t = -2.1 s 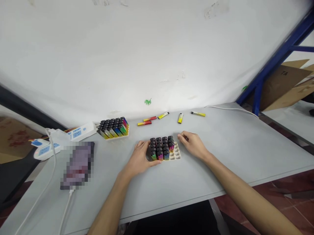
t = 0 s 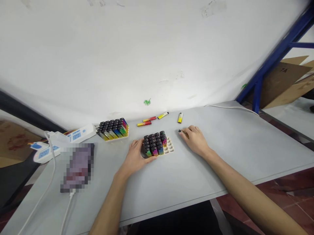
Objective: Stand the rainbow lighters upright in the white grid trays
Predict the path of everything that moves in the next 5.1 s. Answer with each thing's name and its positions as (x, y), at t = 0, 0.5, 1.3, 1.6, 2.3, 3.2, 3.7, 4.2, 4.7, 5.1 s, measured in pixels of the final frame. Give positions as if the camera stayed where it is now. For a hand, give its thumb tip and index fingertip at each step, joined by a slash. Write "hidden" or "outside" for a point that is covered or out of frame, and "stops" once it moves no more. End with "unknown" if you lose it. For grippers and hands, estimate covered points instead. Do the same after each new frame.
red and yellow lighter: (144, 123) (143, 124) (177, 128) (183, 132) (181, 135) (170, 139) (173, 142) (169, 144) (166, 145) (164, 144)
right hand: (182, 133)/(181, 134) (153, 126)/(150, 123) (177, 122)/(178, 127) (181, 125)/(184, 138) (179, 127)/(182, 139) (171, 139)/(172, 136) (172, 136)/(170, 134) (168, 143)/(175, 140) (165, 146)/(169, 143) (172, 134)/(171, 139)

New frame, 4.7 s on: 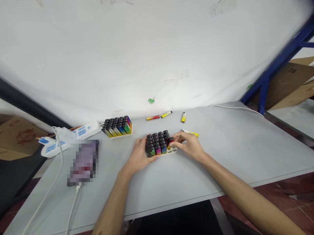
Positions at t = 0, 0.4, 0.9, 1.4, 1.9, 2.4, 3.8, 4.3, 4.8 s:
red and yellow lighter: (153, 117) (153, 117) (152, 118) (176, 122) (187, 131) (188, 134) (174, 144) (169, 146) (169, 147)
right hand: (169, 144)/(172, 141) (176, 132)/(175, 138) (156, 119)/(156, 117) (174, 117)/(177, 120) (185, 123)/(183, 130) (185, 126)/(188, 139) (175, 144)/(176, 140) (169, 151)/(173, 146) (184, 132)/(185, 133)

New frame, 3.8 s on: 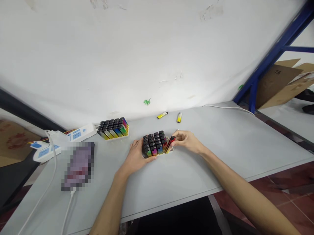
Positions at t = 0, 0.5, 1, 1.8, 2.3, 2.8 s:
right hand: (171, 144)/(172, 140) (165, 151)/(170, 147) (180, 132)/(181, 133) (184, 126)/(187, 137) (183, 124)/(185, 137) (183, 124)/(177, 134)

